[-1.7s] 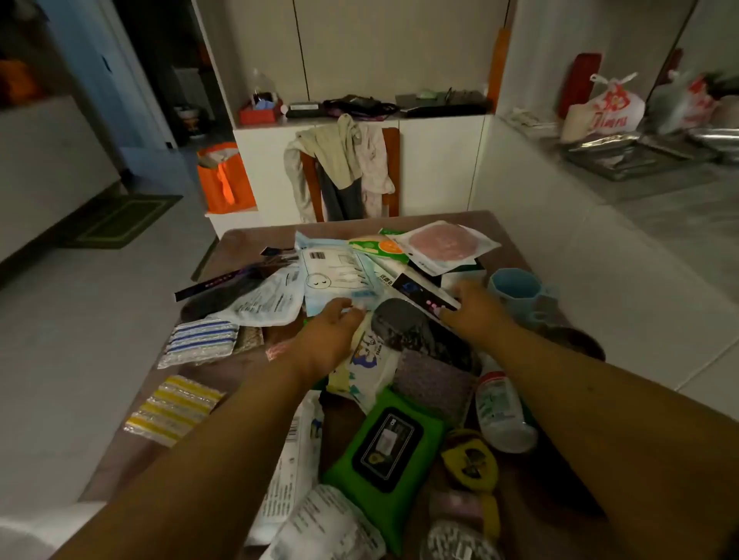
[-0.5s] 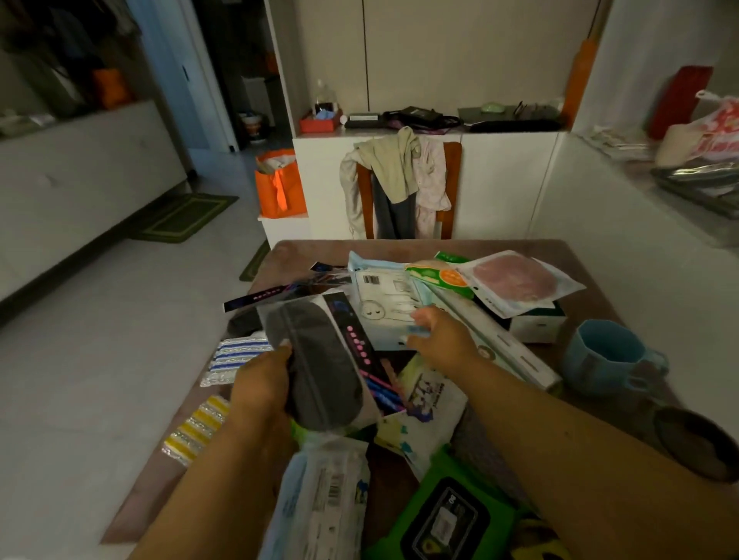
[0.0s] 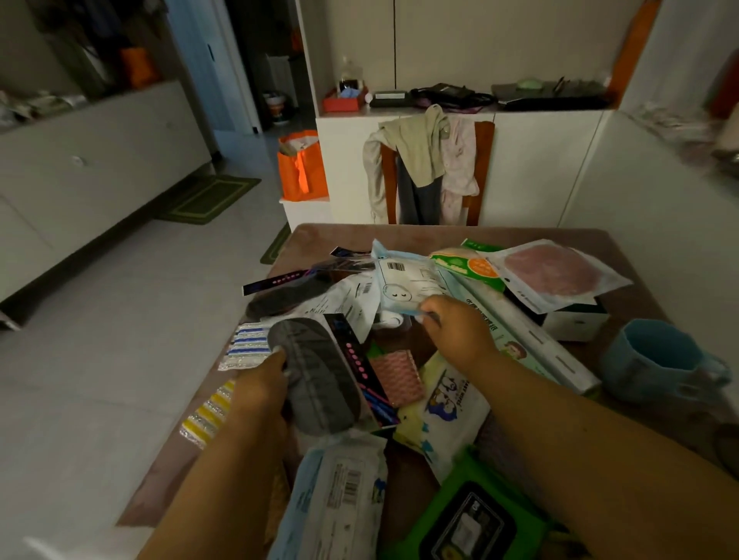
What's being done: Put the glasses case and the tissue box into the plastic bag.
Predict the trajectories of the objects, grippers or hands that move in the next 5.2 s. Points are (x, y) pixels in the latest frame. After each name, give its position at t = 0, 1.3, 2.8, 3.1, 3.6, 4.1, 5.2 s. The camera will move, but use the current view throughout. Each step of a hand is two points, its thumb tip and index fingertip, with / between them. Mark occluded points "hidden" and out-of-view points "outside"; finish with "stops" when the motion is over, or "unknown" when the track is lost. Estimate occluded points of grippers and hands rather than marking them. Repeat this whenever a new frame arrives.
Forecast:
light blue and white flat packet: (412, 285) (291, 519) (232, 514) stops
pair of long white and green boxes: (525, 337) (525, 337) (525, 337) (525, 337) (492, 321) (479, 317) (365, 294)
pink sponge: (396, 378) (396, 378) (374, 394) (369, 393) (361, 392) stops
left hand: (286, 346)/(288, 352) (149, 558)/(195, 551) (193, 382)/(248, 433) (407, 327)/(428, 363) (441, 319)/(459, 346) (428, 316)/(448, 334) (141, 403)/(179, 421)
right hand: (423, 312)/(421, 307) (313, 519)/(290, 522) (366, 454)/(366, 474) (508, 353)/(525, 354) (475, 346)/(517, 310) (464, 339)/(503, 305) (336, 373)/(306, 335)

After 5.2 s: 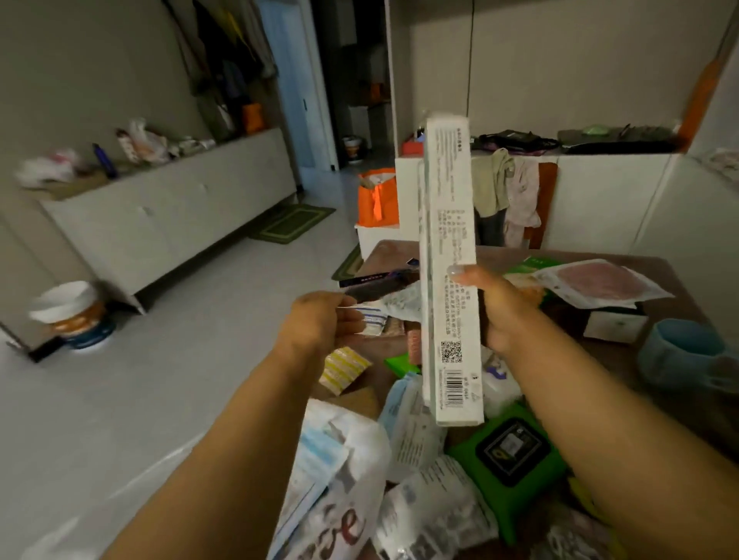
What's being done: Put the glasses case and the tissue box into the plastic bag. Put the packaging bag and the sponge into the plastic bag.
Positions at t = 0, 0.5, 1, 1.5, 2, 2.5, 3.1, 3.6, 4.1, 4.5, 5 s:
pair of long white and green boxes: (450, 271) (290, 317) (275, 375) (290, 429) (304, 492) (304, 492) (304, 492) hidden hidden hidden hidden
white printed pouch: (402, 303) (402, 303) (402, 303) (402, 303) (402, 303) (402, 303) (402, 303) (423, 295) (428, 290) (430, 277) (378, 315)
white Dove plastic bag: (312, 491) (312, 491) (284, 538) (294, 527) (287, 520) (336, 465) (336, 465) (336, 465) (336, 465) (336, 465) hidden
left hand: (339, 296)/(358, 307) (138, 412)/(135, 431) (128, 497)/(108, 489) (124, 466)/(122, 474) (150, 467)/(141, 474) (203, 425)/(194, 440) (396, 313)/(392, 323) (401, 286)/(399, 300) (383, 291)/(380, 305) (400, 273)/(397, 292) (366, 285)/(372, 292)
right hand: (449, 278)/(429, 268) (213, 386)/(209, 353) (213, 473)/(227, 357) (277, 512)/(230, 414) (284, 462)/(291, 428) (328, 349)/(358, 381) (495, 311)/(496, 338) (434, 299)/(436, 297) (446, 272)/(445, 267) (459, 245)/(459, 237) (445, 250)/(440, 258)

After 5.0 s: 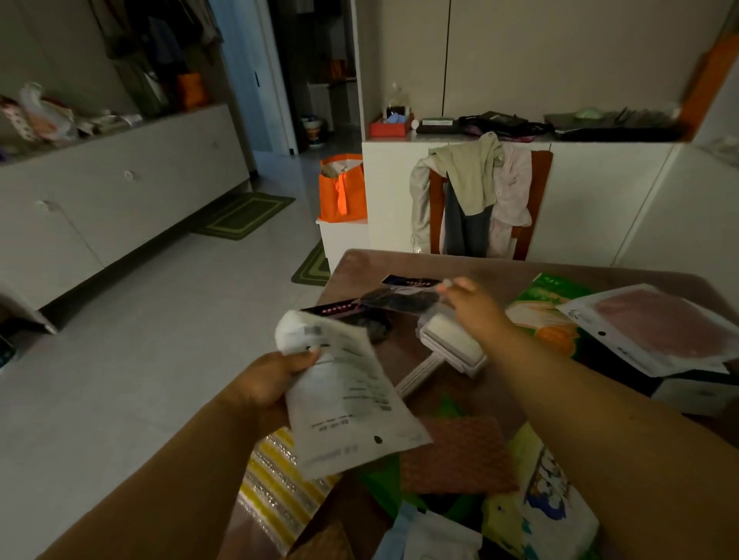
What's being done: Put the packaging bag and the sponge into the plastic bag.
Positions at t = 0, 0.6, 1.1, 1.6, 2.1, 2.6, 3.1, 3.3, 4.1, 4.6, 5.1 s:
white printed pouch: (344, 393) (340, 394) (365, 416) (365, 427) (364, 435) (367, 404) (460, 455) (505, 447) (531, 493) (504, 505) (512, 523)
packaged gray eye mask: (402, 296) (334, 314) (333, 371) (340, 375) (344, 380) (349, 352) (474, 369) (545, 378) (575, 464) (552, 476) hidden
packaged gray eye mask: (358, 318) (358, 318) (358, 318) (331, 322) (330, 320) (366, 306) (442, 324) (464, 343) (518, 403) (483, 426) (463, 351)
packaged pink face mask: (658, 328) (658, 328) (658, 328) (658, 328) (658, 328) (658, 328) (658, 328) (658, 328) (618, 293) (522, 396) (476, 403)
left hand: (322, 353)/(334, 357) (295, 366)/(305, 370) (322, 384)/(309, 382) (329, 385)/(309, 378) (331, 388)/(312, 377) (332, 343)/(336, 331) (440, 341)/(446, 344) (471, 357)/(470, 358) (498, 407)/(516, 404) (457, 392)/(483, 406) (491, 409)/(485, 407)
right hand: (441, 282)/(433, 292) (353, 319)/(360, 326) (358, 306)/(359, 320) (368, 319)/(378, 327) (371, 322)/(381, 329) (389, 331)/(395, 332) (468, 388)/(496, 373) (593, 363)/(596, 375) (646, 295)/(639, 293) (640, 437)/(641, 438) (596, 349)/(586, 376)

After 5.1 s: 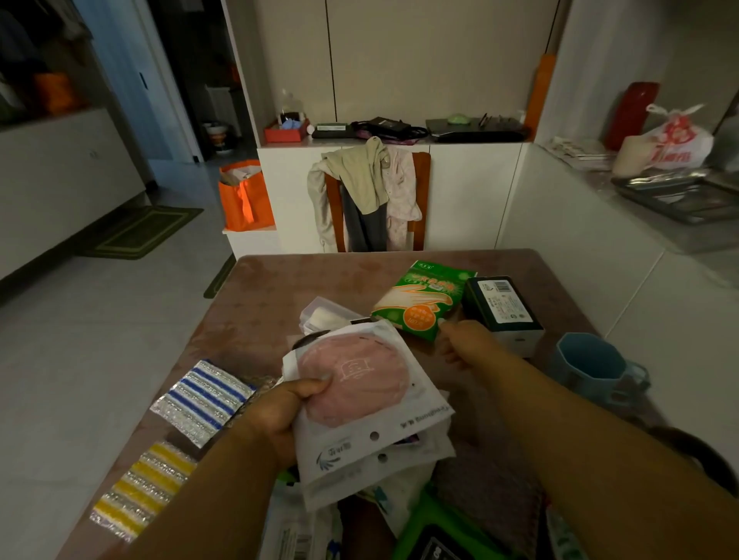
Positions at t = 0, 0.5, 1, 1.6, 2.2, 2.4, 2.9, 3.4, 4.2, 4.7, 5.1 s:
pink sponge: (337, 434) (337, 434) (337, 434) (337, 434) (386, 342) (408, 299) (267, 465) (50, 551) outside outside outside
white printed pouch: (369, 476) (361, 475) (343, 481) (246, 453) hidden hidden hidden hidden hidden hidden hidden
packaged pink face mask: (358, 383) (347, 394) (357, 433) (281, 371) (311, 449) (304, 494) (152, 435) outside outside outside outside
green pack of disposable gloves: (421, 298) (417, 278) (346, 346) (203, 338) (262, 389) (273, 423) outside outside outside hidden hidden
left hand: (339, 382)/(345, 383) (326, 380)/(333, 383) (266, 343)/(328, 345) (176, 346)/(199, 340) (235, 379)/(248, 372) (248, 398)/(261, 397) (198, 549)/(238, 500) outside unknown
right hand: (440, 318)/(437, 342) (414, 279)/(417, 272) (406, 346)/(426, 342) (430, 357)/(436, 382) (369, 409)/(378, 409) (424, 304)/(420, 318) outside/(267, 489) outside/(29, 559) outside outside outside

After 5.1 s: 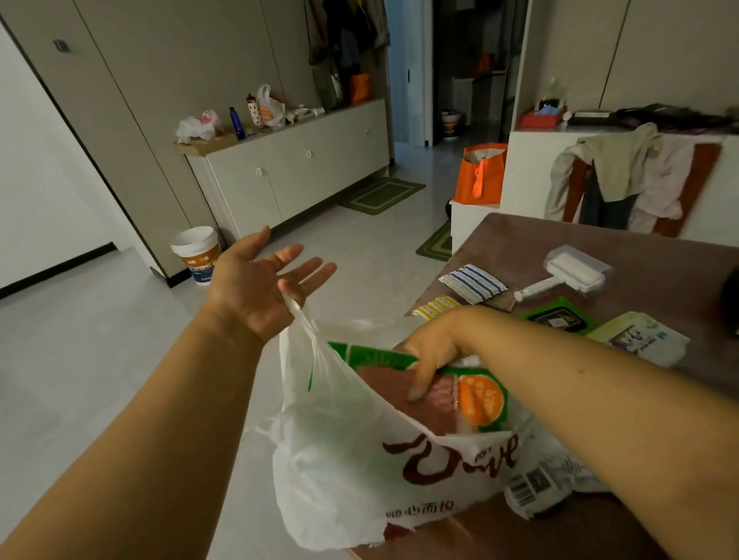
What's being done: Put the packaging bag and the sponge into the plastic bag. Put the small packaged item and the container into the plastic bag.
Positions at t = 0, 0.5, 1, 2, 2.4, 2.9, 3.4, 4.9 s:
pink sponge: (410, 398) (406, 430) (401, 463) hidden hidden hidden hidden hidden
packaged pink face mask: (380, 366) (393, 390) (393, 390) hidden hidden hidden hidden hidden
green pack of disposable gloves: (433, 393) (421, 408) stops
white Dove plastic bag: (381, 450) (383, 442) (407, 424) (407, 424) (407, 424) (407, 424) (407, 424) (414, 390)
blue striped sponge: (473, 283) (473, 283) (473, 283) (465, 286) (484, 249) (428, 250) (436, 230) hidden
yellow striped sponge: (436, 308) (436, 308) (436, 308) (448, 324) (439, 306) (401, 260) (405, 236) hidden
orange-gold sponge: (477, 350) (477, 350) (477, 350) (477, 350) (477, 350) (477, 350) (518, 221) hidden
left hand: (276, 232)/(309, 246) (312, 231)/(337, 256) (475, 205)/(441, 240) (456, 303)/(436, 310) (445, 290)/(435, 300) (442, 249)/(435, 259) (448, 227)/(435, 239) (468, 355)/(445, 359)
right hand: (413, 403)/(399, 391) (449, 346)/(470, 336) (492, 259)/(504, 302) (477, 276)/(493, 276) (486, 256)/(488, 260) (475, 321)/(467, 309) (526, 218)/(518, 229) (613, 106)/(503, 162)

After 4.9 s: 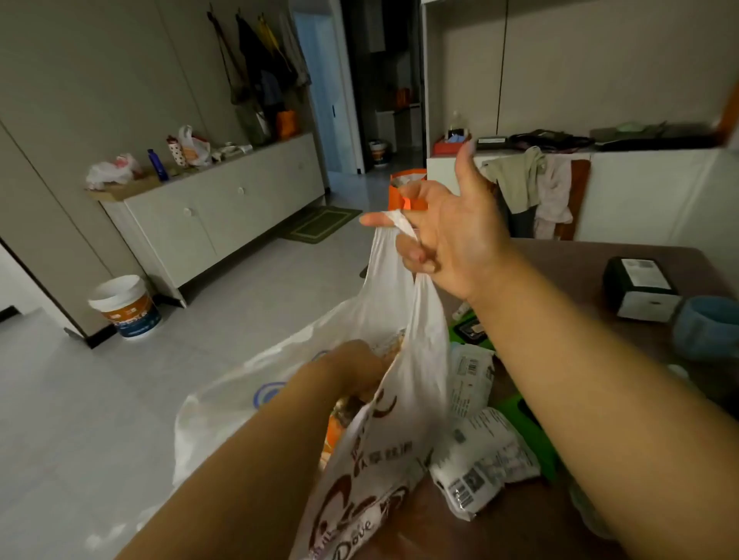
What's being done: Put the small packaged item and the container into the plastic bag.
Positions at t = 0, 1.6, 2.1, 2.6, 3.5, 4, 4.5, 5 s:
white Dove plastic bag: (358, 416) (324, 385) stops
clear container with yellow lid: hidden (630, 471) (630, 461) (674, 434) (685, 433) (711, 435) (653, 374) (570, 315)
yellow tape measure: hidden (636, 438) (648, 426) (695, 396) (689, 396) (714, 395) (637, 327) (517, 244)
clear cotton swab container: (619, 496) (619, 496) (619, 496) (619, 496) (630, 490) (624, 482) (565, 397) (430, 339)
left hand: (394, 373)/(376, 380) (629, 413)/(609, 449) unknown
right hand: (458, 153)/(388, 200) (632, 418)/(639, 445) (628, 434)/(631, 440) (686, 411)/(678, 424) (684, 412)/(672, 412) (707, 409)/(696, 413) (628, 342)/(620, 348) (520, 270)/(506, 272)

